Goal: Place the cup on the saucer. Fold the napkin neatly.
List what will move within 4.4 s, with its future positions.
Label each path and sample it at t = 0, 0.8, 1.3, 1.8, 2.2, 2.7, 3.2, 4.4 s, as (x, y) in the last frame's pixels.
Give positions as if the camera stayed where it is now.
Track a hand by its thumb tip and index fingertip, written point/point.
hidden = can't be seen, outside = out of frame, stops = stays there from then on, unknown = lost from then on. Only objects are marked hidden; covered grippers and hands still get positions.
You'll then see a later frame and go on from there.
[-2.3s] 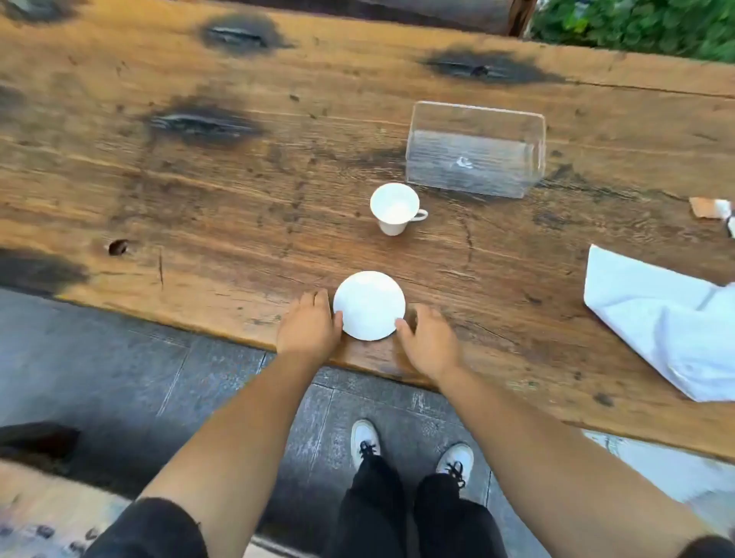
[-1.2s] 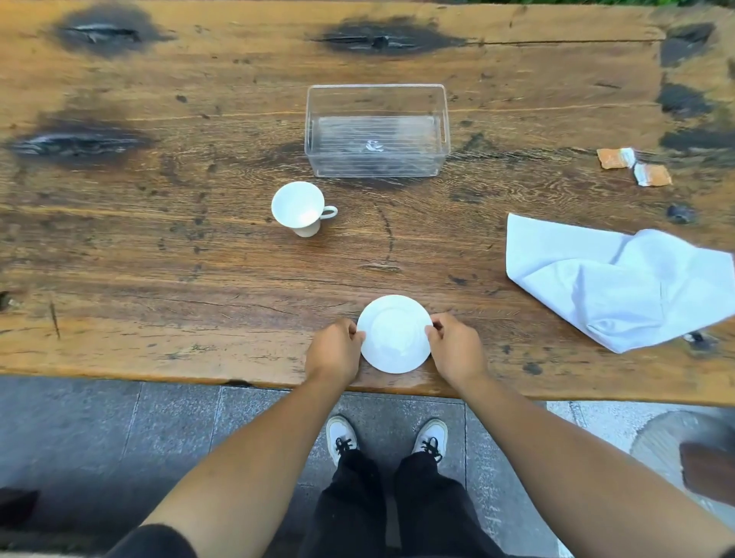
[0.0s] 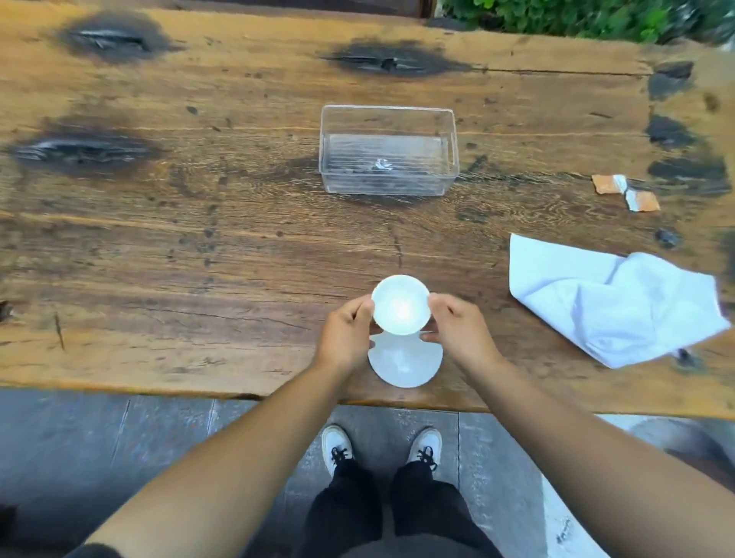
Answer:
white teacup: (401, 306) (411, 348) stops
white cloth napkin: (614, 299) (614, 299) (614, 299) (600, 305) (593, 310) (599, 311) (691, 273) (638, 314)
left hand: (369, 302)/(383, 299) (382, 342)/(392, 338) (505, 286)/(502, 257) (644, 297)/(655, 292) (622, 295)/(627, 295) (632, 303)/(636, 304) (602, 200)/(600, 201) (541, 361)/(550, 370)
right hand: (432, 297)/(417, 304) (440, 338)/(427, 339) (613, 318)/(599, 324) (708, 292)/(681, 264) (667, 292)/(649, 284) (678, 291)/(656, 284) outside outside

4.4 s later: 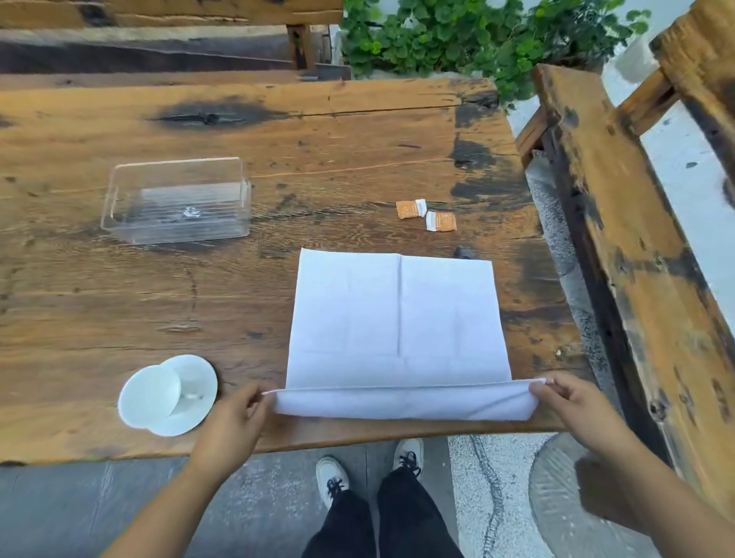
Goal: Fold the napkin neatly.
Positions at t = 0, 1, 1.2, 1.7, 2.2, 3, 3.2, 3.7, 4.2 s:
white cloth napkin: (399, 336) (395, 313) (400, 319) (426, 317) (376, 319) (368, 327) (359, 328) (360, 335) (382, 381)
left hand: (271, 396)/(272, 406) (356, 309)/(347, 282) (362, 323)/(348, 295) (361, 330)/(346, 301) (315, 373)/(308, 348) (321, 280)/(316, 285) (316, 273)/(315, 251) (376, 421)/(367, 385) (327, 432)/(338, 424)
right hand: (533, 388)/(539, 402) (440, 320)/(448, 292) (470, 313)/(486, 287) (522, 299)/(521, 306) (335, 312)/(342, 312) (392, 322)/(392, 303) (392, 338)/(396, 321) (401, 375)/(406, 350) (436, 427)/(430, 423)

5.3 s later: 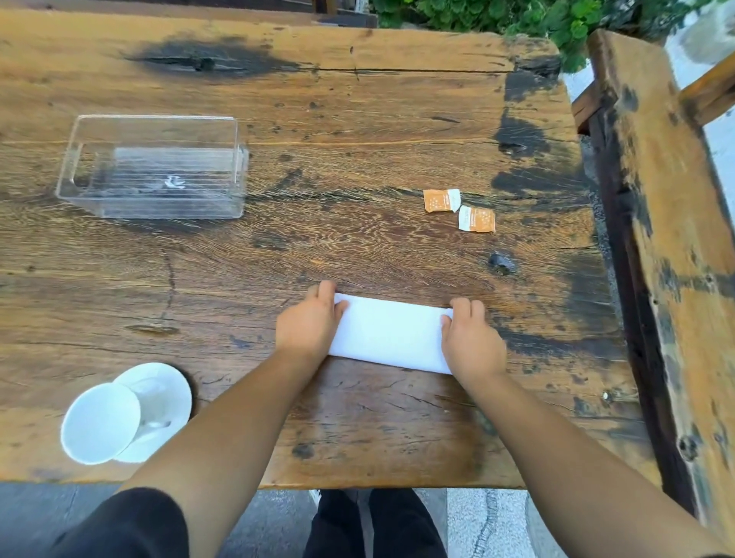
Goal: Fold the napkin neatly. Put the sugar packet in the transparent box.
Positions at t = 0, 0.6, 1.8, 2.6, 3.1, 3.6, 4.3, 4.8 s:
white cloth napkin: (390, 334) (390, 347) (375, 388) (370, 374) (282, 418) (265, 423) hidden hidden
orange and white sugar packet: (442, 200) (442, 200) (442, 200) (442, 200) (442, 200) (442, 200) (445, 198) (426, 206)
left hand: (340, 301)/(326, 293) (357, 400)/(349, 364) (344, 377)/(340, 393) (363, 387)/(357, 345) (276, 432)/(275, 386) (259, 430)/(257, 384) (433, 192)/(425, 188) (424, 202)/(419, 201)
right hand: (446, 317)/(458, 306) (430, 363)/(418, 342) (401, 362)/(407, 368) (381, 387)/(386, 353) (296, 436)/(309, 396) (273, 438)/(291, 395) (477, 222)/(479, 198) (477, 223)/(487, 225)

